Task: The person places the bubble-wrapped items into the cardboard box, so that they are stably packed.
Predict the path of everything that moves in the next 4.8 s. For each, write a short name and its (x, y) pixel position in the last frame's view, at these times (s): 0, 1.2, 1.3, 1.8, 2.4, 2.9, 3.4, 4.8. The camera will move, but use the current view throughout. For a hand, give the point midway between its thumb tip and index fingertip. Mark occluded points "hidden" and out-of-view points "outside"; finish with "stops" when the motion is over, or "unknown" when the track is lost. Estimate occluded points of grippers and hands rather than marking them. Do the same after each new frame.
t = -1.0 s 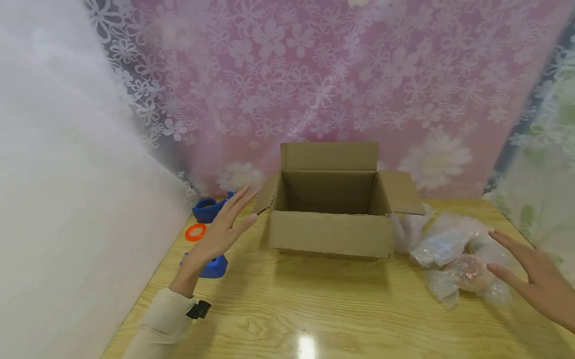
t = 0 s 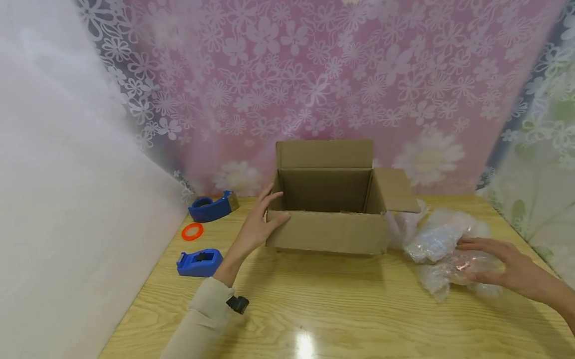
bubble-wrapped orange-pink bottle: (459, 268) (457, 269) (459, 266) (454, 243) (418, 205) (372, 191) (336, 190) hidden
right hand: (466, 258) (467, 262) (469, 259) (466, 237) (430, 201) (386, 188) (345, 186) (329, 197)

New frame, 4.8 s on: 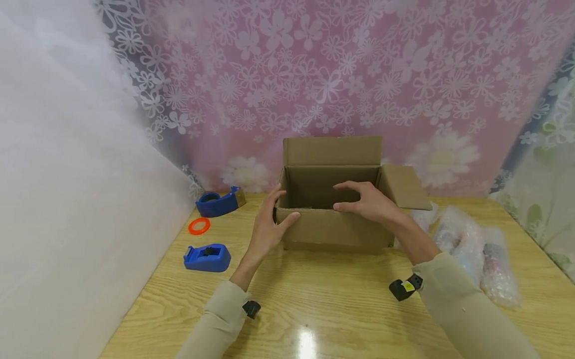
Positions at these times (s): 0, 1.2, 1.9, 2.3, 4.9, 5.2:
right hand: (339, 197) (383, 184) (466, 183) (494, 206) unknown

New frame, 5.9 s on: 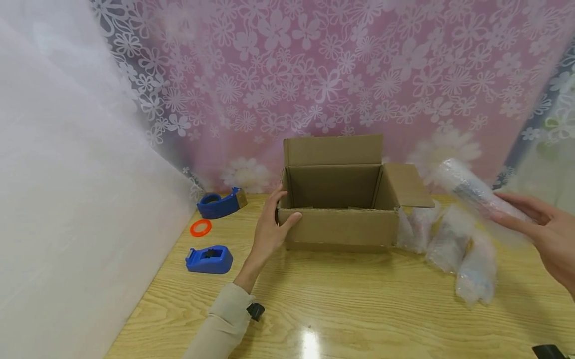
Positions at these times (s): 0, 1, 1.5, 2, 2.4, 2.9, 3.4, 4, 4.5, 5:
bubble-wrapped dark and pink cylinder: (482, 200) (389, 182) (359, 188) (339, 192) (334, 193) (333, 198) (332, 199) (338, 202) (343, 205) (343, 205)
right hand: (499, 200) (406, 185) (373, 189) (355, 193) (349, 192) (349, 197) (346, 197) (348, 194) (352, 187) (363, 188)

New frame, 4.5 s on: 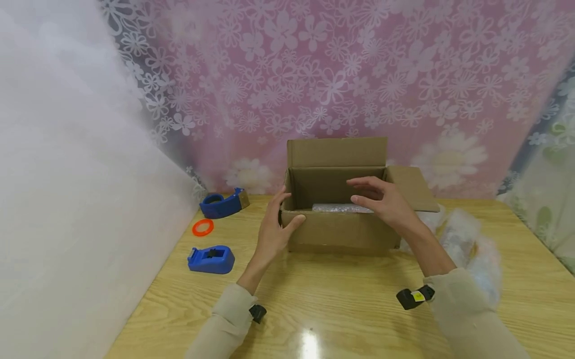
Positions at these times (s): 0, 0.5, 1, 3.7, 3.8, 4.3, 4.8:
bubble-wrapped blue and pink bottle: (486, 269) (486, 269) (486, 269) (500, 274) (500, 274) (516, 259) (502, 230)
right hand: (356, 189) (368, 190) (406, 198) (500, 259) (500, 259) (521, 250) (507, 224)

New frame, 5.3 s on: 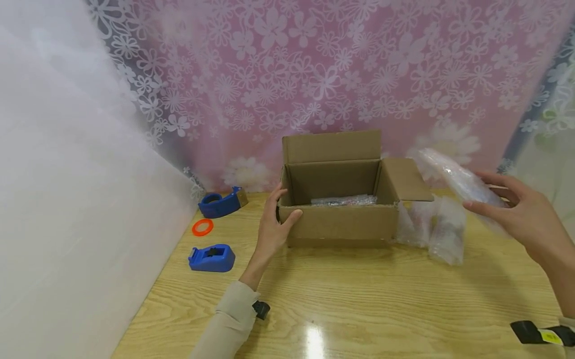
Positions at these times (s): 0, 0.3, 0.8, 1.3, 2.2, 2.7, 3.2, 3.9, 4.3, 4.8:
bubble-wrapped blue and pink bottle: (464, 186) (445, 174) (409, 168) (379, 173) (331, 190) (327, 194) (326, 195) hidden hidden hidden
right hand: (473, 185) (457, 177) (424, 171) (395, 176) (349, 190) (344, 193) (344, 194) (345, 189) (346, 183) (387, 178)

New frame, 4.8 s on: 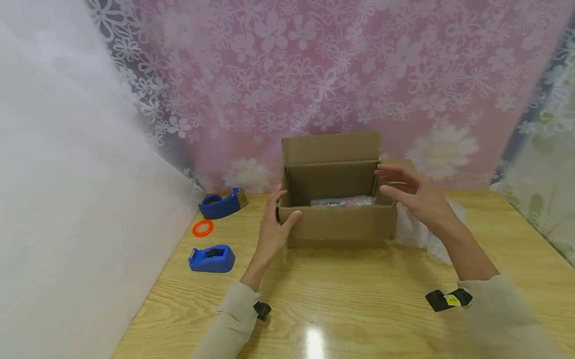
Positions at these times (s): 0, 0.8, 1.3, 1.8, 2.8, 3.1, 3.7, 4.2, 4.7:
bubble-wrapped flat grey pack: (445, 234) (445, 234) (445, 234) (443, 230) (463, 202) (459, 184) (414, 161) (378, 161) (350, 170)
right hand: (386, 178) (455, 193) (457, 217) (452, 223) (478, 205) (476, 187) (443, 165) (407, 165) (378, 171)

